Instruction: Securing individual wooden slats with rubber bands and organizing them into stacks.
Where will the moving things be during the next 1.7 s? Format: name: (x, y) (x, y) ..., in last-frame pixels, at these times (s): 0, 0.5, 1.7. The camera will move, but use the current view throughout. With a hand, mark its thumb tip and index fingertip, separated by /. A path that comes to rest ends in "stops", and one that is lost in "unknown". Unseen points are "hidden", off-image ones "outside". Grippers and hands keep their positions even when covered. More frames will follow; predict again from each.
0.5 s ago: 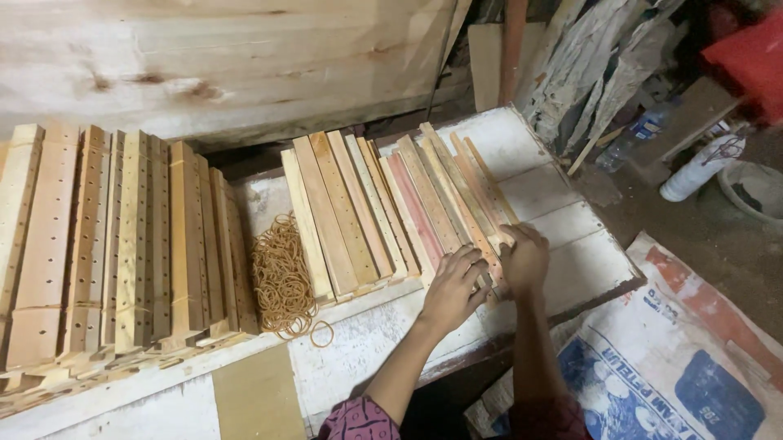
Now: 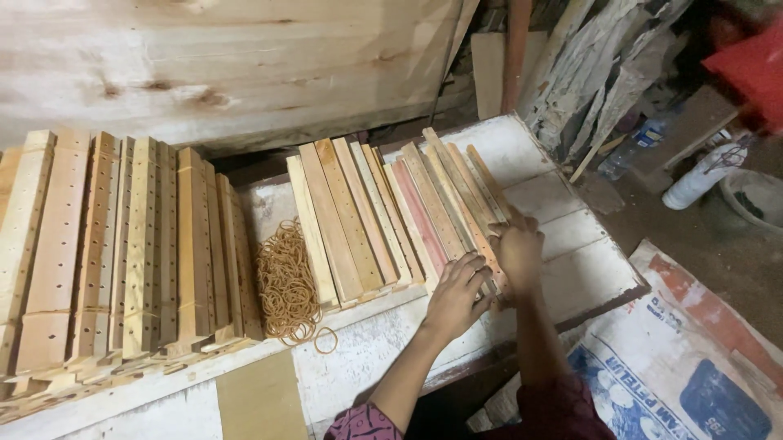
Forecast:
tan wooden slat: (482, 205) (476, 200) (463, 175)
left hand: (495, 298)/(491, 273) (492, 296)/(490, 271) (484, 287)/(482, 255)
right hand: (490, 241)/(489, 230) (466, 204)/(461, 202) (458, 149)/(457, 144)

